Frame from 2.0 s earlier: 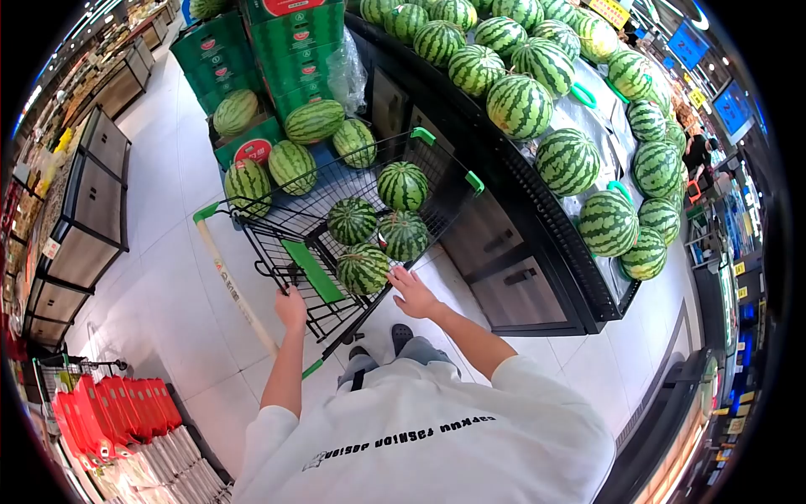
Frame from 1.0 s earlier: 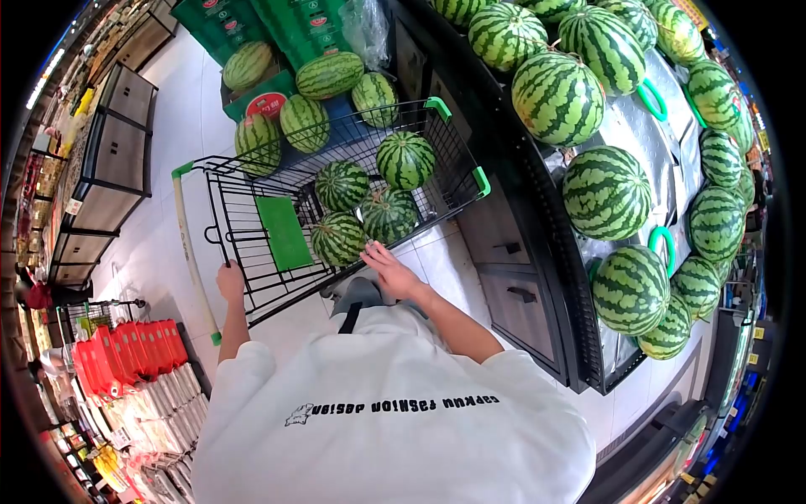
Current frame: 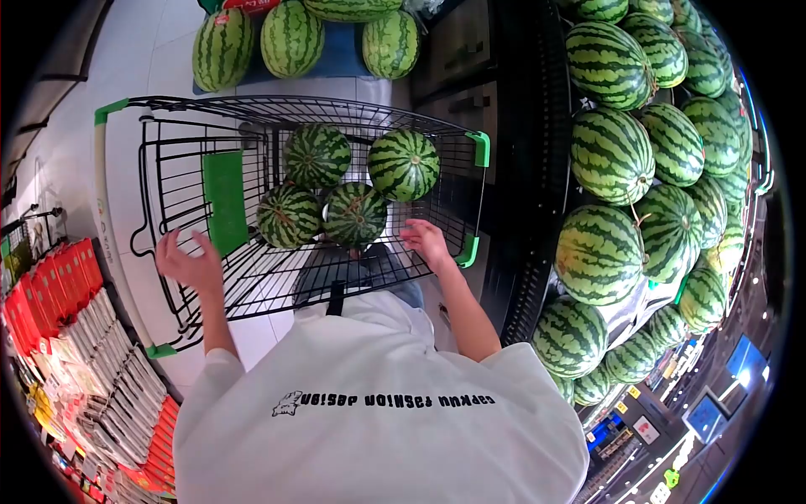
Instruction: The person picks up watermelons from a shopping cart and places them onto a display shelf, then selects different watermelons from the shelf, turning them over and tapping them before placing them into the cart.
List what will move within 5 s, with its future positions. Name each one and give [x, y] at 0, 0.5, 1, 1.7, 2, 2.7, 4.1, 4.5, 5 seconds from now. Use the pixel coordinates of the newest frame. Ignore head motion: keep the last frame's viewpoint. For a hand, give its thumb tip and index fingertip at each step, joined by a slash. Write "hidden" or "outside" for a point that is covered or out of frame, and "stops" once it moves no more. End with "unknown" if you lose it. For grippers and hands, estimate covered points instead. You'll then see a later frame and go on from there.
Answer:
striped watermelon with yellow patch: [403, 165] [403, 165] [400, 165] [432, 198] [432, 234] [592, 387] [680, 302] [675, 285] [674, 274]
left hand: [192, 231]/[173, 229] [360, 143]/[365, 150] [377, 133]/[383, 144] [387, 168]/[390, 154] [378, 187]/[400, 163] [612, 362]/[635, 313] [706, 291]/[698, 300] [703, 272]/[695, 281] [701, 260]/[694, 271]
right hand: [416, 224]/[406, 222] [432, 197]/[424, 195] [431, 172]/[418, 165] [474, 183]/[447, 179] [488, 214]/[459, 206] [629, 401]/[634, 355] [677, 337]/[683, 324] [673, 320]/[678, 308] [676, 310]/[680, 296]

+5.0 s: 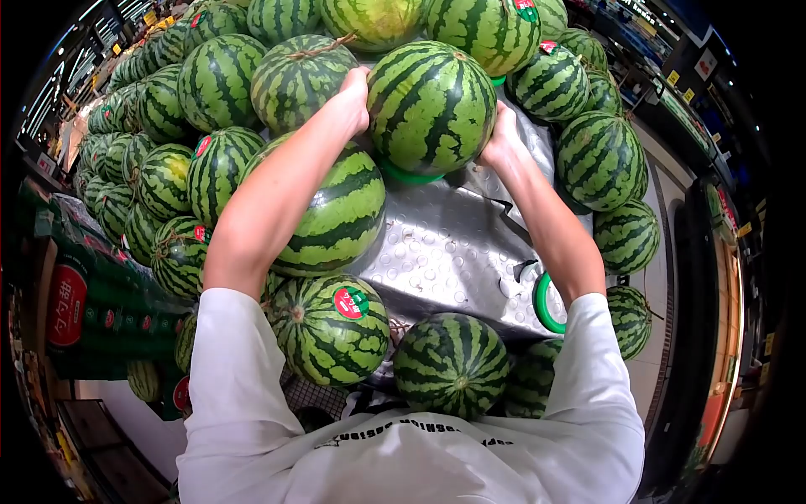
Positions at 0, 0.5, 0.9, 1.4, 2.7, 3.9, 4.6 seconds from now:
striped watermelon with yellow patch: [429, 107] [426, 110] [430, 114] [429, 110] [423, 110] [408, 113] [408, 113]
left hand: [373, 72]/[401, 79] [376, 52]/[395, 67] [446, 102]/[413, 39] [437, 94]/[416, 39] [437, 103]/[411, 40] [329, 454]/[325, 450] [293, 454]/[308, 451]
right hand: [490, 99]/[461, 96] [493, 105]/[463, 105] [459, 162]/[500, 127] [422, 174]/[497, 135] [414, 181]/[487, 137] [430, 174]/[474, 126] [239, 431]/[228, 432]

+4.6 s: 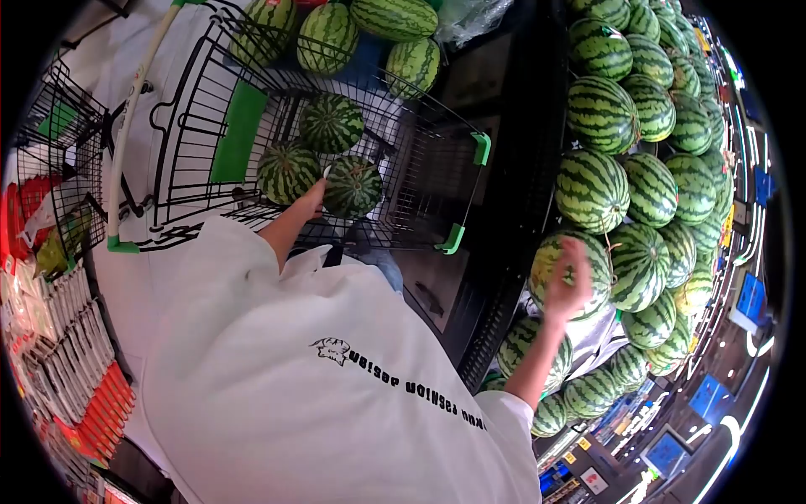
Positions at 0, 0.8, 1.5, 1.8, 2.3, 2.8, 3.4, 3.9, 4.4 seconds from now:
watermelon with dried stem and loose sticker: [351, 186] [352, 185] [364, 190] [369, 189] [388, 183] [426, 241] [556, 379] [609, 393] [605, 362]
left hand: [326, 180]/[324, 192] [316, 186]/[325, 191] [341, 164]/[350, 174] [342, 166]/[356, 174] [346, 161]/[370, 154] [382, 188]/[407, 198] [567, 325]/[570, 345] [631, 372]/[618, 383] [619, 345]/[608, 361]
right hand: [567, 254]/[568, 242] [365, 179]/[380, 175] [394, 176]/[380, 178] [399, 169]/[385, 174] [442, 169]/[424, 157] [496, 248]/[479, 237] [586, 401]/[582, 369] [612, 404]/[613, 387] [608, 373]/[606, 354]

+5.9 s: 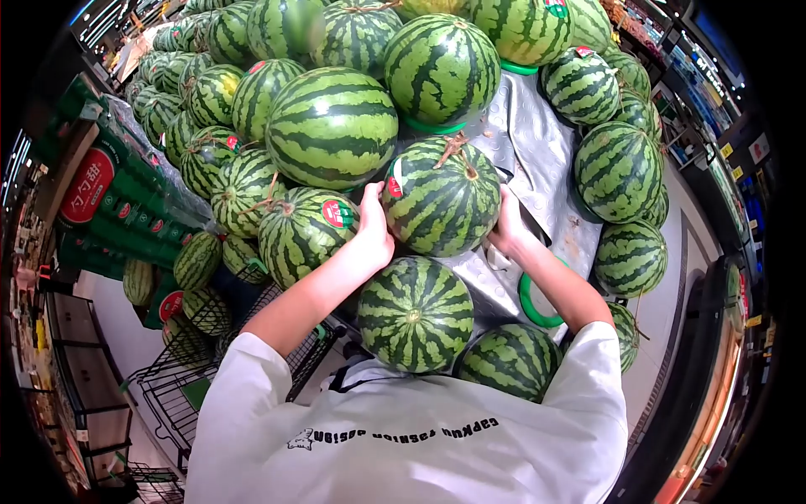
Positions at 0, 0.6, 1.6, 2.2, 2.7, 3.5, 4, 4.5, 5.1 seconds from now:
left hand: [380, 178]/[405, 183] [409, 167]/[390, 166] [408, 193]/[394, 165] [411, 193]/[394, 185] [403, 185]/[397, 177] [389, 257]/[372, 223] [346, 368]/[330, 346] [284, 404]/[276, 390] [218, 410]/[217, 403]
right hand: [494, 181]/[464, 183] [495, 181]/[468, 182] [497, 181]/[469, 183] [506, 184]/[483, 192] [504, 190]/[488, 192] [514, 183]/[504, 164] [505, 180]/[486, 148] [246, 303]/[236, 289] [212, 383]/[212, 378]

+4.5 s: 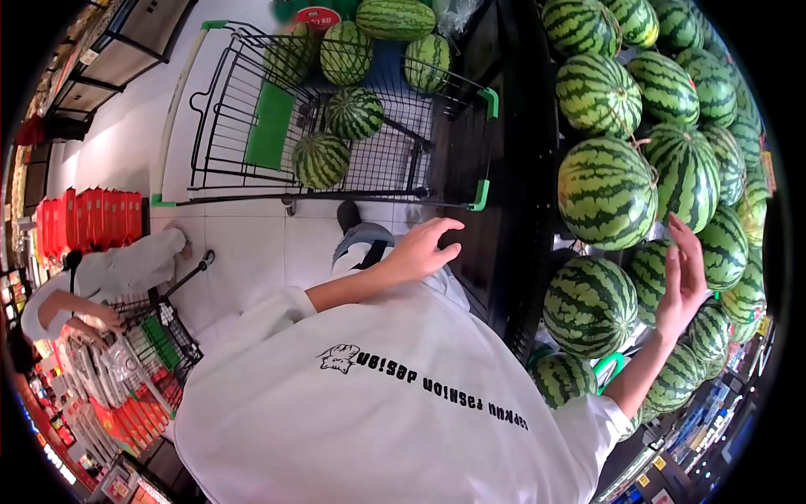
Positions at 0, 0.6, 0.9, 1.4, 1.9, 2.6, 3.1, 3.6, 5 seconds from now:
round dark-striped watermelon: [354, 113] [354, 113] [354, 113] [352, 111] [355, 120] [371, 135] [397, 191] [486, 331] [629, 405]
left hand: [459, 248]/[460, 225] [311, 147]/[317, 140] [301, 136]/[306, 132] [324, 89]/[323, 99] [336, 97]/[345, 105] [347, 87]/[363, 102] [371, 104]/[398, 128] [479, 213]/[522, 236] [656, 372]/[642, 384]
right hand: [675, 250]/[672, 226] [404, 138]/[403, 132] [384, 129]/[385, 129] [371, 94]/[386, 108] [386, 104]/[375, 110] [424, 122]/[401, 123] [481, 216]/[451, 188] [573, 373]/[558, 349] [630, 431]/[635, 417]

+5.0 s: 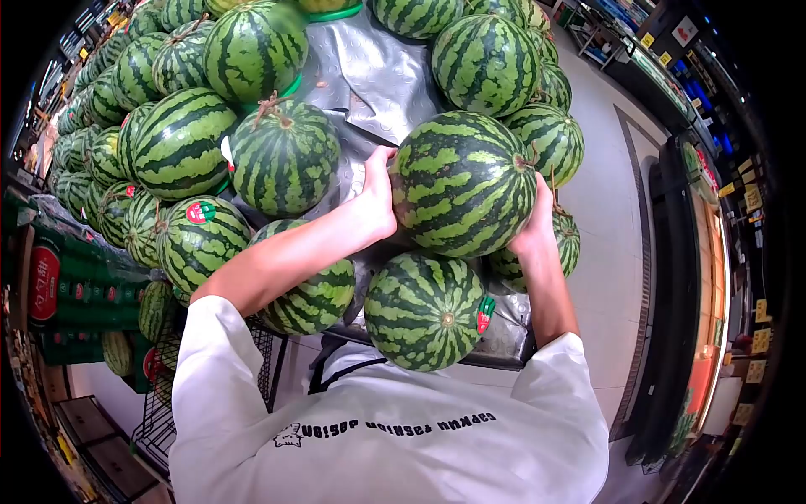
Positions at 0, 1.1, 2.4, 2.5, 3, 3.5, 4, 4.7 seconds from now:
round dark-striped watermelon: [463, 184] [448, 183] [436, 193] [436, 193] [436, 193] [436, 193] [436, 193] hidden
left hand: [396, 145]/[429, 160] [392, 150]/[419, 162] [265, 360]/[284, 357] [262, 387]/[275, 380] [235, 416]/[241, 409] [215, 424]/[216, 422] [232, 406]/[223, 416] [241, 416]/[236, 405]
right hand: [524, 168]/[495, 161] [510, 168]/[487, 163] [468, 194]/[450, 168] [447, 188]/[430, 164] [251, 280]/[252, 264] [202, 401]/[203, 397] [219, 384]/[221, 381] [219, 414]/[210, 406]

